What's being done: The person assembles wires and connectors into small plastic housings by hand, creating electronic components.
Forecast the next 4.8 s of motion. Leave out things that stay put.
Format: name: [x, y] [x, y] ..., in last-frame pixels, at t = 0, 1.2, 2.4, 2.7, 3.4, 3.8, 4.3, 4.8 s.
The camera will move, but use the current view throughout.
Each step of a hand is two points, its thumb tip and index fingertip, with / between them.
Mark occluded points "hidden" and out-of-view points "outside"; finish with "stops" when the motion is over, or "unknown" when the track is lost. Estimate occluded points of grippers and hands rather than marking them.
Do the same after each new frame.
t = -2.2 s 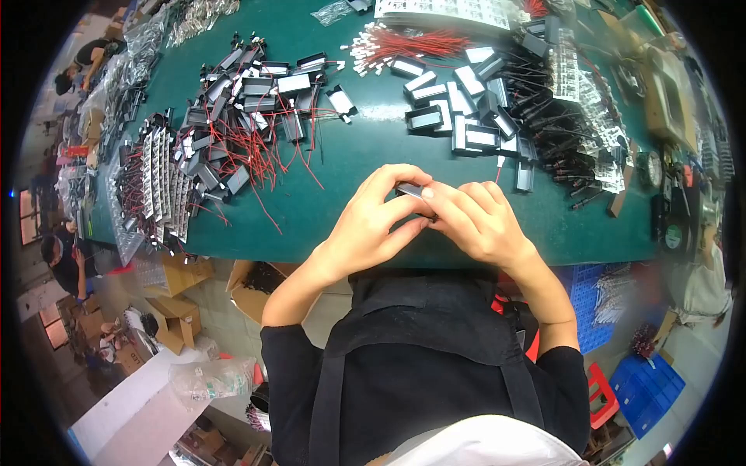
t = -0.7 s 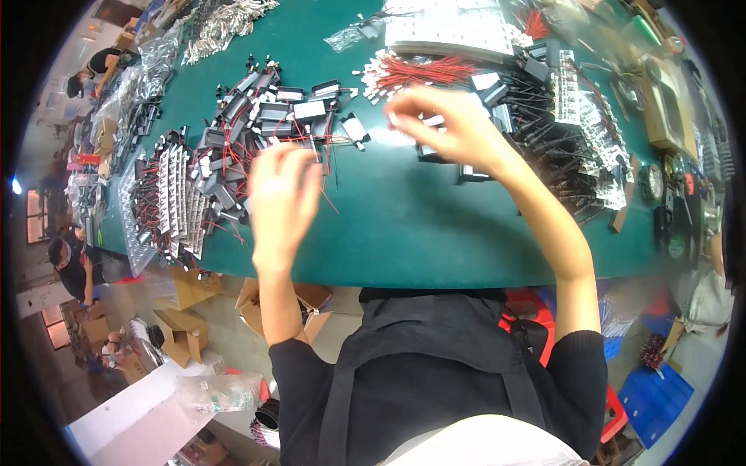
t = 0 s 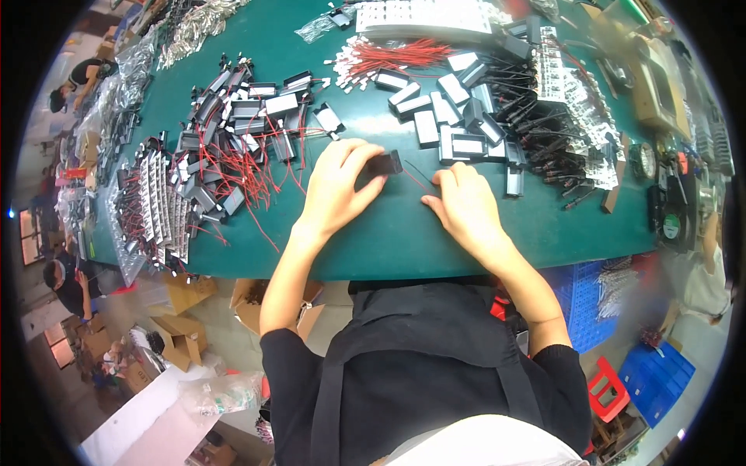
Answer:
black plastic housing: [384, 164] hidden [383, 199] [389, 205] [408, 218] [407, 219] [171, 117] hidden
red and black wire with white connector: [417, 178] [415, 208] [416, 207] [418, 211] [413, 221] [416, 226] hidden hidden
right hand: [431, 193]/[441, 184] [433, 214]/[431, 206] [435, 215]/[431, 206] [436, 215]/[433, 207] [421, 232]/[412, 192] [420, 233]/[412, 197] [403, 72]/[403, 64] [374, 44]/[375, 41]

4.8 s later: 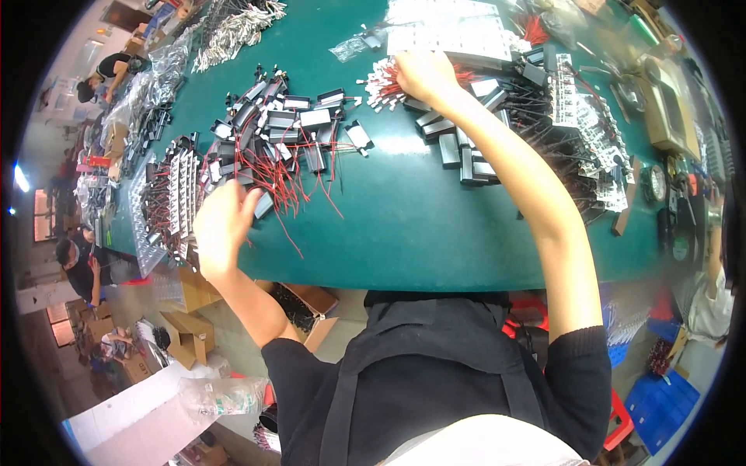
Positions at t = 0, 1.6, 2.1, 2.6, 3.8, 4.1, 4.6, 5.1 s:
black plastic housing: [438, 128] [404, 212] [406, 217] [418, 226] [388, 165] [245, 102] hidden hidden
red and black wire with white connector: hidden [430, 221] [433, 223] [431, 234] [333, 149] [209, 95] hidden hidden
black plastic housing: [429, 118] [429, 118] [429, 118] [429, 118] [429, 118] [429, 118] [429, 118] [409, 190]
left hand: [261, 192]/[246, 198] [391, 229]/[400, 199] [391, 230]/[402, 202] [406, 239]/[414, 212] [298, 140]/[289, 143] [189, 96]/[185, 102] [297, 170]/[287, 155] [400, 202]/[409, 178]
right hand: [402, 69]/[404, 65] [452, 223]/[447, 214] [446, 228]/[449, 220] [435, 244]/[431, 210] [404, 185]/[400, 151] [385, 98]/[378, 86] [384, 113]/[379, 108] [503, 243]/[495, 233]

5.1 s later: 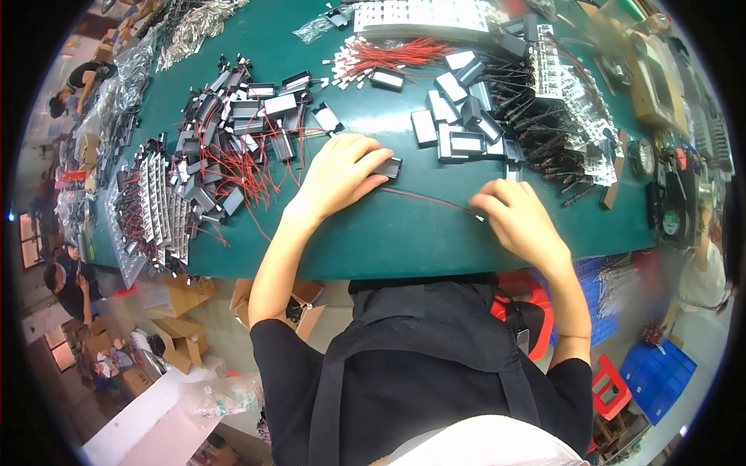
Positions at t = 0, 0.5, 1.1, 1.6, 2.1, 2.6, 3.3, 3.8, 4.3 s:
black plastic housing: [387, 168] [359, 192] [372, 188] [372, 190] [373, 187] [387, 192] [377, 181] hidden hidden
red and black wire with white connector: [431, 199] [405, 182] [416, 169] [405, 190] [403, 198] [408, 197] [339, 151] hidden hidden
left hand: [379, 181]/[387, 156] [368, 202]/[362, 175] [385, 193]/[379, 162] [381, 201]/[376, 170] [374, 199]/[375, 168] [392, 204]/[389, 187] [286, 147]/[275, 149] [205, 149]/[197, 154] [152, 283]/[146, 288]
right hand: [490, 220]/[481, 210] [427, 187]/[426, 180] [441, 169]/[431, 167] [426, 195]/[425, 187] [426, 203]/[422, 199] [415, 204]/[419, 196] [416, 191]/[415, 168] [393, 110]/[383, 97] [368, 60]/[362, 55]

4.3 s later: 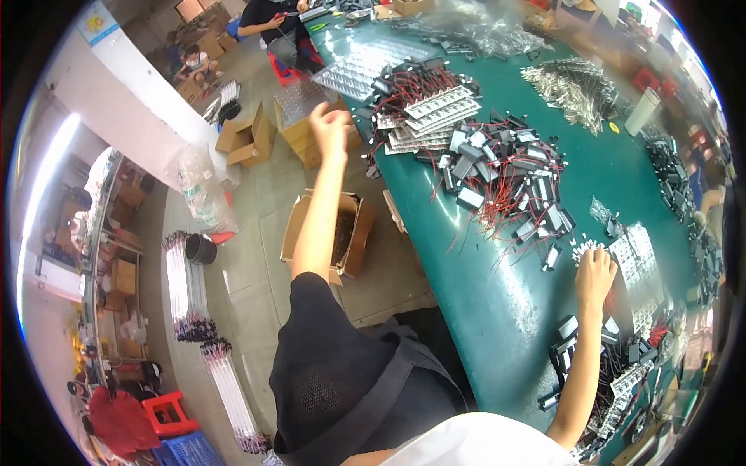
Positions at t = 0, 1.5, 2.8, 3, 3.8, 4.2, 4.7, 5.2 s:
black plastic housing: [586, 286] [586, 286] [586, 286] [586, 286] [586, 286] [585, 288] [564, 312] [558, 304]
red and black wire with white connector: hidden [533, 322] [558, 333] [559, 333] [577, 338] [586, 340] [575, 344] [567, 343]
left hand: [342, 111]/[332, 104] [281, 163]/[267, 162] [276, 165]/[254, 164] [277, 164]/[255, 163] [456, 97]/[461, 85] [571, 287]/[584, 288] [556, 314]/[566, 312] [565, 293]/[567, 295]
right hand: [588, 260]/[589, 254] [536, 342]/[541, 345] [563, 343]/[561, 337] [564, 343]/[561, 337] [569, 350]/[571, 345] [577, 355]/[580, 350] [576, 352]/[579, 351] [567, 353]/[574, 351]

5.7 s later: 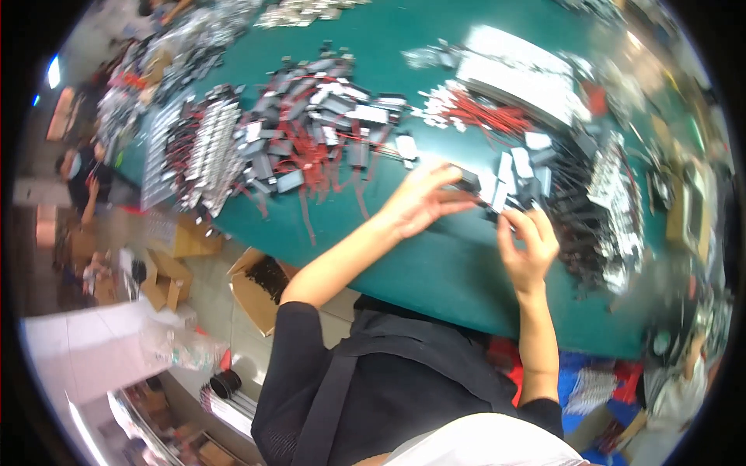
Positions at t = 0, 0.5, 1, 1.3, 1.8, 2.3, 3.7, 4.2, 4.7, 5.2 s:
black plastic housing: [464, 181] [479, 182] [480, 194] [463, 187] [463, 188] [467, 196] [440, 203] hidden hidden hidden
red and black wire with white connector: [490, 207] [487, 208] [484, 210] [483, 210] [488, 212] [487, 212] [431, 178] hidden hidden hidden
left hand: [456, 172]/[465, 168] [471, 171]/[476, 169] [473, 182]/[478, 177] [456, 180]/[463, 179] [454, 176]/[461, 177] [464, 188]/[464, 186] [393, 158]/[385, 153] [276, 100]/[268, 100] [296, 134]/[275, 132] [450, 192]/[450, 180]
right hand: [504, 218]/[506, 211] [521, 203]/[519, 200] [514, 217]/[516, 210] [494, 217]/[497, 213] [499, 223]/[504, 220] [493, 222]/[497, 212] [463, 235]/[475, 221] [479, 112]/[479, 107] [493, 109]/[495, 105] [477, 254]/[477, 243]

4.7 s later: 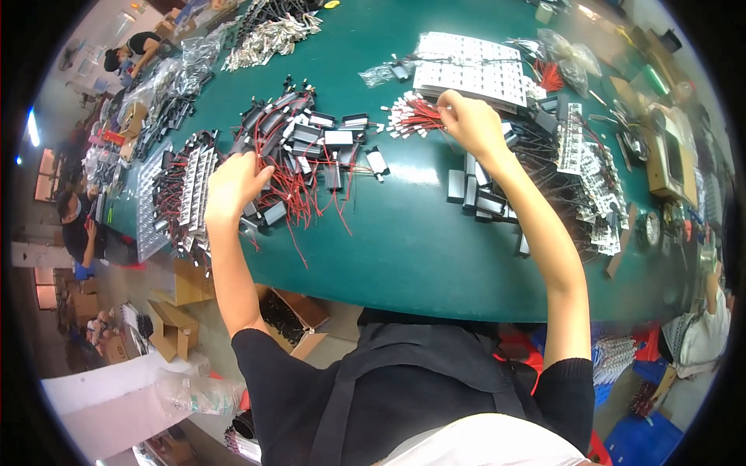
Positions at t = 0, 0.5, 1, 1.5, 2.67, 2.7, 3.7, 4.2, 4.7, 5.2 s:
black plastic housing: [456, 185] [456, 185] [431, 175] [417, 183] [413, 206] [413, 205] [426, 214] [433, 215] [434, 209] [243, 105]
red and black wire with white connector: hidden [448, 233] [435, 219] [442, 208] [438, 213] [438, 212] [443, 228] [438, 225] [418, 212] hidden
left hand: [270, 169]/[250, 171] [420, 195]/[418, 184] [434, 192]/[428, 165] [405, 181]/[416, 166] [422, 204]/[426, 196] [423, 205]/[426, 197] [419, 208]/[428, 200] [432, 226]/[430, 219] [401, 211]/[401, 202] [222, 123]/[213, 122]
right hand: [443, 108]/[445, 104] [458, 247]/[456, 237] [450, 228]/[454, 225] [457, 205]/[452, 201] [452, 217]/[450, 210] [451, 217]/[450, 211] [435, 237]/[433, 199] [438, 233]/[437, 202] [440, 227]/[441, 200] [424, 112]/[421, 106]

